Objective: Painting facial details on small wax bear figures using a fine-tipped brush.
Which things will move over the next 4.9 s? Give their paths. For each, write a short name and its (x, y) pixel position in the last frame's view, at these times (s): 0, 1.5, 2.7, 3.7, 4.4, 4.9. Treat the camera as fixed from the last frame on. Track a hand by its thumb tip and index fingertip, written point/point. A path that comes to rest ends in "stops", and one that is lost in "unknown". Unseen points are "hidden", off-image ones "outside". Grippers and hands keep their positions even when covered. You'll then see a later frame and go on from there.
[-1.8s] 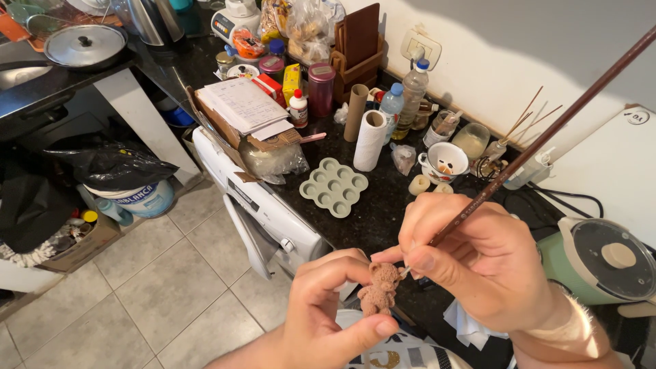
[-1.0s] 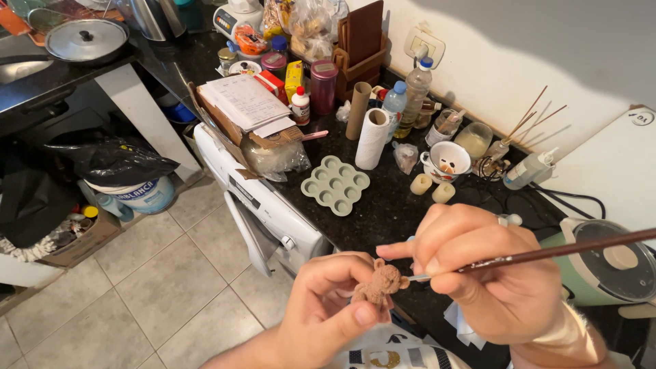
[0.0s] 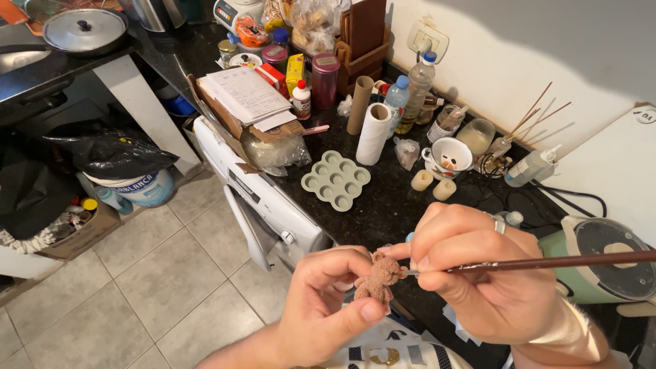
brown wax bear figure: (379, 280) (376, 254) (381, 239) (397, 225) stops
long fine-tipped paintbrush: (533, 263) (595, 231) outside (597, 314) (513, 353) (505, 344)
small clear cup of black paint: (390, 249) (390, 249) (390, 249) (454, 268) (450, 273) (455, 276)
left hand: (383, 302)/(377, 296) (382, 273)/(380, 250) (383, 244)/(380, 227) (468, 277)/(455, 255) (466, 287)/(450, 256) (469, 286)/(455, 258)
right hand: (435, 278)/(425, 270) (616, 229)/(593, 225) outside (515, 289)/(494, 296) (473, 310)/(480, 303) (473, 300)/(473, 299)

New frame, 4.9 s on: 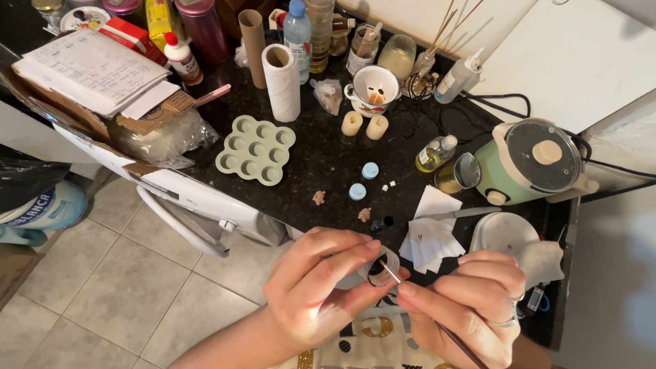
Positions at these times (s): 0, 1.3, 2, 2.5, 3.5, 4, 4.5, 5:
long fine-tipped paintbrush: (446, 330) (520, 303) (526, 299) (535, 228) (460, 326) (459, 325) (466, 308) (522, 269)
small clear cup of black paint: (380, 268) (372, 254) (369, 256) (371, 258) stops
left hand: (397, 275)/(374, 250) (402, 270)/(367, 233) (400, 276)/(363, 236) (406, 281)/(367, 238) (389, 268)/(370, 246) (390, 266)/(369, 244) (393, 270)/(364, 243) (403, 272)/(370, 243)
right hand: (406, 284)/(406, 285) (451, 278)/(448, 263) (449, 274)/(445, 259) (485, 232)/(466, 237) (402, 287)/(406, 267) (399, 283)/(407, 265) (423, 288)/(423, 272) (444, 260)/(441, 250)

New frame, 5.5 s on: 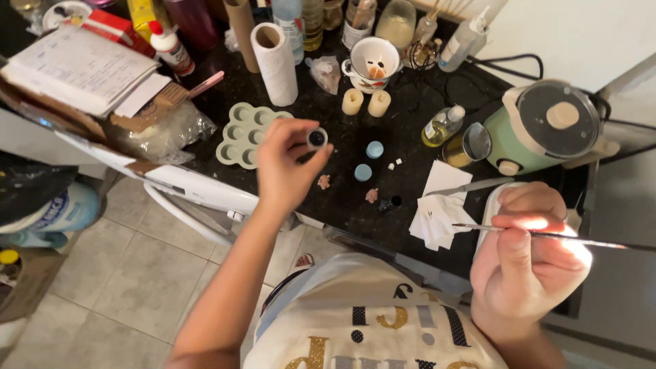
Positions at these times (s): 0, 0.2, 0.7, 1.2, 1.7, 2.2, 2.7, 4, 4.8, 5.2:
brown wax bear figure: (324, 181) (324, 181) (324, 181) (327, 180) (345, 195) (392, 290) (399, 304) (408, 316) (410, 313) (408, 304)
long fine-tipped paintbrush: (554, 236) (553, 249) (525, 263) (485, 265) (536, 292) (451, 331) (447, 331) (448, 340) (448, 338) (496, 335)
small clear cup of black paint: (317, 138) (332, 139) stops
left hand: (328, 145)/(318, 129) (337, 147)/(334, 132) (306, 167)/(319, 151) (328, 189)/(328, 178) (357, 217)/(350, 216) (436, 324)/(397, 286) (432, 325)/(401, 288) (444, 331)/(414, 293) (444, 333)/(412, 290) (444, 346)/(412, 296)
right hand: (515, 233)/(499, 222) (510, 241)/(497, 231) (485, 249)/(479, 241) (430, 252)/(427, 245) (476, 267)/(471, 261) (467, 355)/(461, 325) (455, 361)/(463, 349) outside/(460, 353) outside/(461, 352) (502, 364)/(516, 336)

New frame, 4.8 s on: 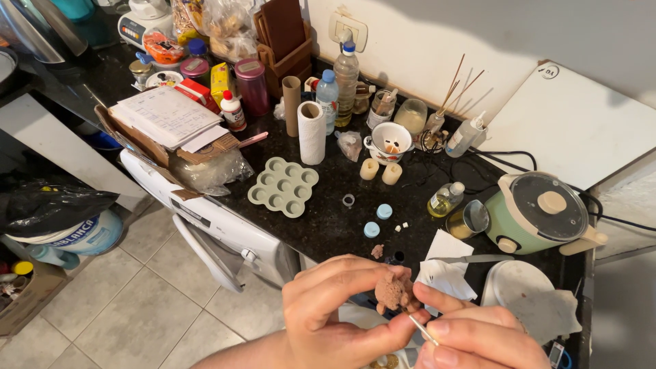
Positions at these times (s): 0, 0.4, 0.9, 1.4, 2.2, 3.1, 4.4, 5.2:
brown wax bear figure: (395, 290) (395, 290) (388, 280) (386, 280) (384, 282) (380, 288) (383, 301) (384, 298)
long fine-tipped paintbrush: (426, 333) (464, 332) (426, 323) (419, 319) (416, 319) (430, 327) (424, 320) (423, 316)
left hand: (419, 307)/(397, 271) (419, 323)/(398, 284) (414, 306)/(393, 285) (413, 305)/(390, 274) (412, 307)/(388, 272) (398, 322)/(390, 282) (399, 330)/(396, 278) (401, 326)/(401, 275)
right hand: (435, 366)/(435, 342) (469, 359)/(479, 332) (438, 361)/(440, 335) (411, 335)/(425, 332) (407, 343)/(424, 334) (426, 355)/(442, 341) (435, 330)/(443, 335) (431, 322)/(438, 330)

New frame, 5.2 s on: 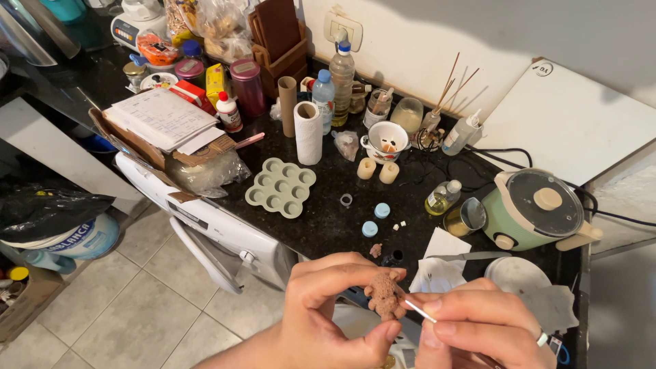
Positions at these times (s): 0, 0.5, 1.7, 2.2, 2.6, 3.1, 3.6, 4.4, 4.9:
long fine-tipped paintbrush: (424, 314) (425, 312) (480, 341) (470, 336) (468, 334) (465, 334) (455, 325) (449, 334) (448, 332)
left hand: (403, 324)/(401, 273) (404, 319)/(402, 271) (401, 338)/(404, 295) (409, 335)/(404, 297) (408, 332)/(404, 296) (408, 331)/(403, 295) (408, 328)/(400, 293) (418, 316)/(394, 279) (418, 315)/(395, 280)
right hand: (432, 320)/(440, 328) (433, 318)/(439, 327) (461, 334)/(450, 315) (449, 324)/(444, 310) (446, 316)/(441, 306) (440, 316)/(438, 302) (458, 330)/(462, 315) (432, 325)/(437, 317) (433, 329)/(434, 313)

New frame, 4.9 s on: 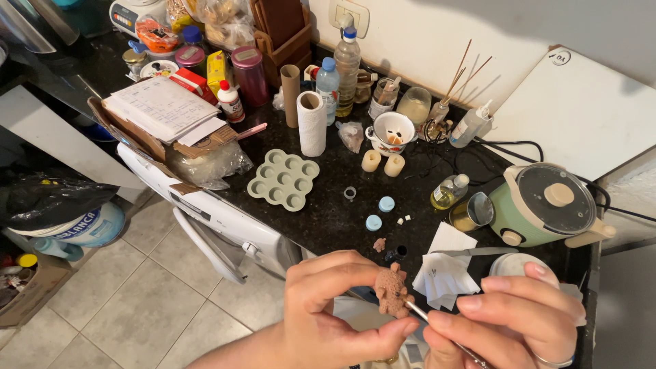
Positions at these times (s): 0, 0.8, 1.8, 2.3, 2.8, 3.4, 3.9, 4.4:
long fine-tipped paintbrush: (451, 338) (440, 321) (424, 316) (425, 320) (426, 323) (428, 327) stops
left hand: (420, 321)/(397, 283) (418, 319)/(399, 281) (404, 320)/(391, 286) (404, 323)/(395, 288) (405, 327)/(394, 290) (406, 329)/(395, 296) stops
right hand: (435, 335)/(437, 318) (450, 329)/(454, 325) (441, 335)/(445, 335) (440, 342)/(448, 339) (439, 341)/(446, 341) (447, 346)/(449, 346) (446, 350)/(453, 350) (448, 345)/(456, 351)

